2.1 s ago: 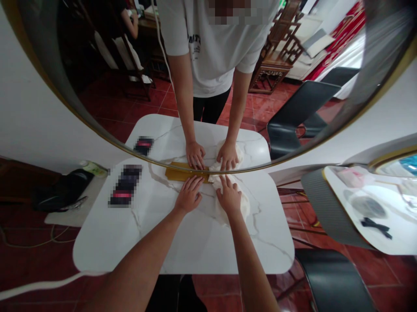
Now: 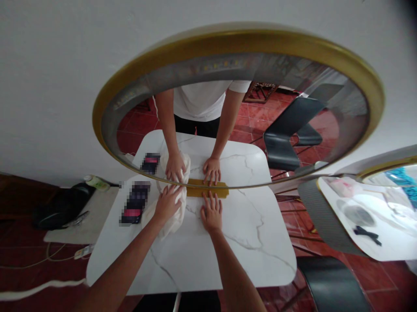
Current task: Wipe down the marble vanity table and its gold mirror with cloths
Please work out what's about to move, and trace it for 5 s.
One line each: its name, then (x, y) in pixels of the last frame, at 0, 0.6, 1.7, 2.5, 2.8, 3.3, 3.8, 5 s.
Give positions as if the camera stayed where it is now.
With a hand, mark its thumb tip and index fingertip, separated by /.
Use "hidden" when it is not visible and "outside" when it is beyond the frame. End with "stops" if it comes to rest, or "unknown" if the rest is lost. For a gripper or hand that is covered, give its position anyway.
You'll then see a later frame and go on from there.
white cloth: (167, 211) (171, 217) (171, 211) (186, 220) (179, 219) (181, 221) (178, 220) (171, 214)
left hand: (178, 199)/(184, 185) (183, 209)/(191, 193) (180, 199)/(185, 186) (199, 210)/(205, 195) (189, 210)/(194, 195) (192, 211)/(196, 196) (188, 210)/(193, 194) (181, 199)/(186, 186)

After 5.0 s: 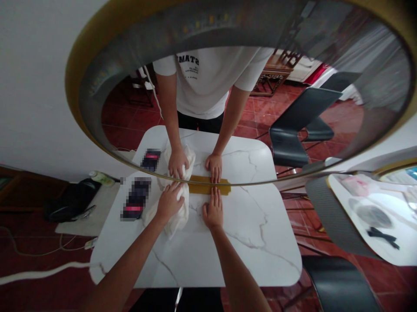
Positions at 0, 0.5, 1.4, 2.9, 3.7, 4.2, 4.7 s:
white cloth: (171, 211) (174, 210) (171, 216) (180, 211) (163, 216) (185, 217) (175, 219)
left hand: (181, 196)/(186, 183) (174, 194)/(174, 182) (173, 202)/(175, 188) (194, 209)/(205, 197) (176, 208)/(184, 195) (202, 210)/(207, 197) (187, 208)/(193, 196)

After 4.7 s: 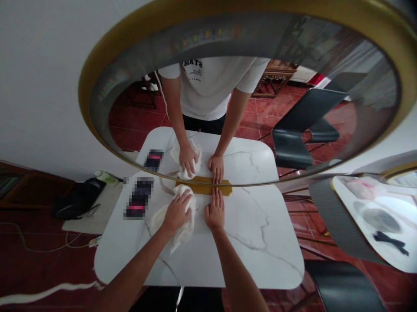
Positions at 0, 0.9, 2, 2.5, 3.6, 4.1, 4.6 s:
white cloth: (177, 218) (170, 217) (200, 217) (171, 220) (171, 210) (171, 217) (170, 212)
left hand: (188, 208)/(194, 196) (180, 207)/(186, 195) (212, 209)/(218, 198) (180, 206)/(185, 195) (175, 191)/(179, 182) (182, 206)/(188, 190) (183, 197)/(187, 183)
right hand: (210, 206)/(214, 190) (222, 204)/(225, 190) (228, 205)/(228, 190) (226, 204)/(227, 190) (195, 208)/(194, 193) stops

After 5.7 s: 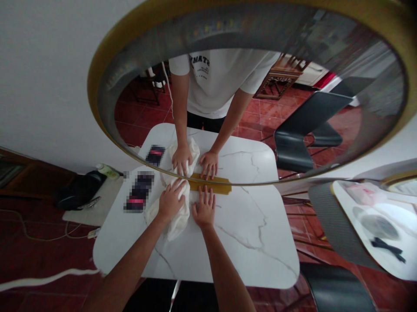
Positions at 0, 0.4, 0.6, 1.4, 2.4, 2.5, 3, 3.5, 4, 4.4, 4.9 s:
left hand: (183, 195)/(186, 181) (183, 201)/(189, 187) (182, 198)/(188, 184) (185, 201)/(193, 187) (181, 192)/(185, 178) (181, 195)/(187, 180) (181, 196)/(187, 182) (182, 201)/(187, 186) (183, 194)/(188, 180) (185, 202)/(193, 188) (190, 203)/(197, 189)

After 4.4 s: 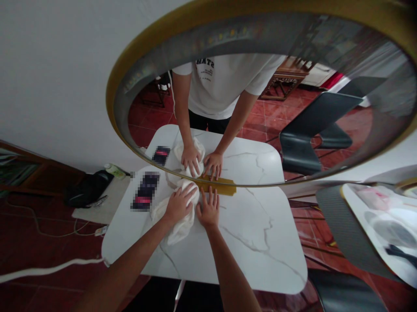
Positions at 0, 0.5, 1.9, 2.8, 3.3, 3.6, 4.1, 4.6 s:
white cloth: (177, 212) (180, 215) (173, 218) (173, 217) (179, 221) (200, 211) (197, 210) (172, 213)
left hand: (190, 202)/(198, 188) (195, 203)/(202, 189) (182, 204)/(186, 188) (180, 200)/(185, 186) (192, 212)/(201, 197) (219, 209)/(227, 199) (214, 207)/(223, 196) (188, 202)/(198, 193)
right hand: (200, 204)/(204, 189) (200, 204)/(206, 189) (203, 203)/(207, 188) (202, 203)/(207, 188) (214, 202)/(218, 189) (229, 204)/(232, 191) stops

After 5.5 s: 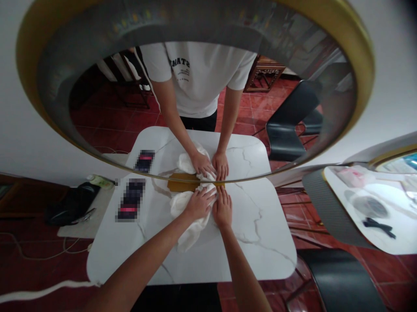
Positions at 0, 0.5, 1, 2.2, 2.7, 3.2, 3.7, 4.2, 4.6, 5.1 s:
white cloth: (192, 214) (161, 222) (163, 221) (170, 223) (159, 226) (164, 228) (173, 233) (183, 258) (186, 257) (196, 223)
left hand: (211, 205)/(218, 195) (176, 205)/(185, 194) (181, 206)/(188, 194) (186, 206)/(193, 194) (172, 206)/(177, 195) (176, 209)/(179, 195) (172, 211)/(171, 201) (166, 246)/(167, 236) (156, 268)/(177, 249) (172, 230)/(186, 214)
right hand: (219, 202)/(219, 188) (219, 201)/(219, 187) (218, 201)/(219, 188) (219, 202)/(219, 188) (218, 202)/(219, 188) (216, 202)/(219, 188) (211, 210)/(214, 195) (177, 280)/(176, 245) (179, 293)/(184, 252) (192, 240)/(193, 216)

